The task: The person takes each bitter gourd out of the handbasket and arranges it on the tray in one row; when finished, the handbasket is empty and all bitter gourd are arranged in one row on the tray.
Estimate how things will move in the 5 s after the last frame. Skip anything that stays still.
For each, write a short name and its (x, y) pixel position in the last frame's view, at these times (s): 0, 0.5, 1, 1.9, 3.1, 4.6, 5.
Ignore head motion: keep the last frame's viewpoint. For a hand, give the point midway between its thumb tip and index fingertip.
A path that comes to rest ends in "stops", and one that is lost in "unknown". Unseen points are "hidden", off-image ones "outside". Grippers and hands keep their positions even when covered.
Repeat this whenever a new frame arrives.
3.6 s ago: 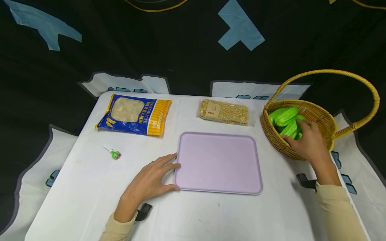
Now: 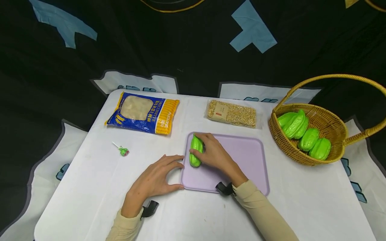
right hand: (188, 142) (186, 142) (184, 139) (216, 129) (287, 119) (293, 120) (298, 120)

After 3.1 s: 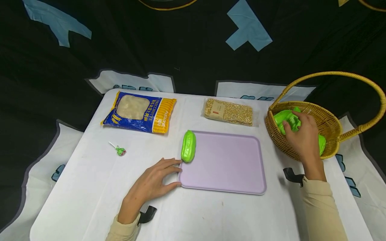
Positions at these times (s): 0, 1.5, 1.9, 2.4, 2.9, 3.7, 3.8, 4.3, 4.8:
green bitter gourd: (292, 120) (292, 121) (297, 120) (287, 118) (264, 129) (229, 143) (227, 145) (216, 149) (206, 149)
right hand: (284, 117) (288, 118) (293, 118) (283, 117) (259, 128) (224, 142) (221, 144) (210, 148) (199, 147)

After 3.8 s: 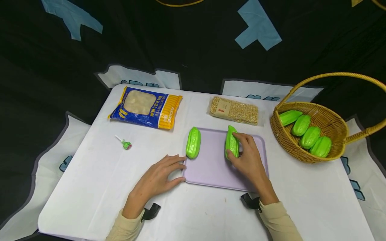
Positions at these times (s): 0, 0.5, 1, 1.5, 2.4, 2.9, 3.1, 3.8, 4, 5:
green bitter gourd: (232, 143) (221, 147) (211, 147) (208, 145) stops
right hand: (226, 142) (215, 145) (204, 144) (201, 142) (200, 140) (211, 138) (221, 134) (255, 128) (265, 127) (309, 123)

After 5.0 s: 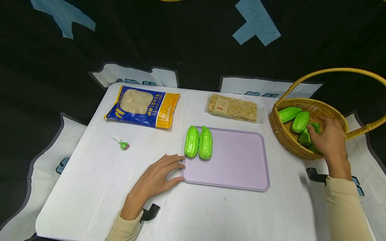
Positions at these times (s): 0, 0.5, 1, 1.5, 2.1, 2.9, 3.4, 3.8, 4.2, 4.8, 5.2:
green bitter gourd: (309, 134) (308, 134) (308, 134) (309, 132) (312, 129) (306, 127) (289, 133) (273, 140) (255, 145) (235, 148) (226, 147)
right hand: (309, 120) (311, 122) (306, 123) (308, 122) (311, 120) (304, 116) (286, 122) (268, 130) (250, 135) (229, 138) (219, 138)

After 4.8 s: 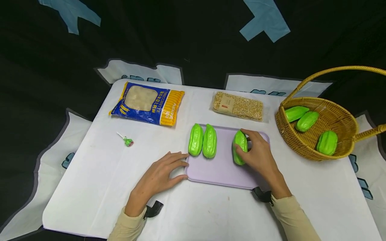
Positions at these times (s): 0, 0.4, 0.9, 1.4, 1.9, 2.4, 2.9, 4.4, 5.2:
green bitter gourd: (240, 147) (230, 146) (224, 145) (222, 144) (225, 145) stops
right hand: (233, 137) (224, 136) (218, 135) (216, 134) (220, 133) (229, 130) (253, 123) (302, 115) (301, 118)

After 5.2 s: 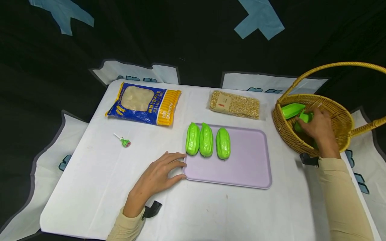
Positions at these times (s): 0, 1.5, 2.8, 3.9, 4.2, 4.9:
green bitter gourd: (303, 120) (294, 120) (242, 144) (233, 146) stops
right hand: (298, 115) (288, 116) (236, 142) (230, 138) (243, 130) (280, 112)

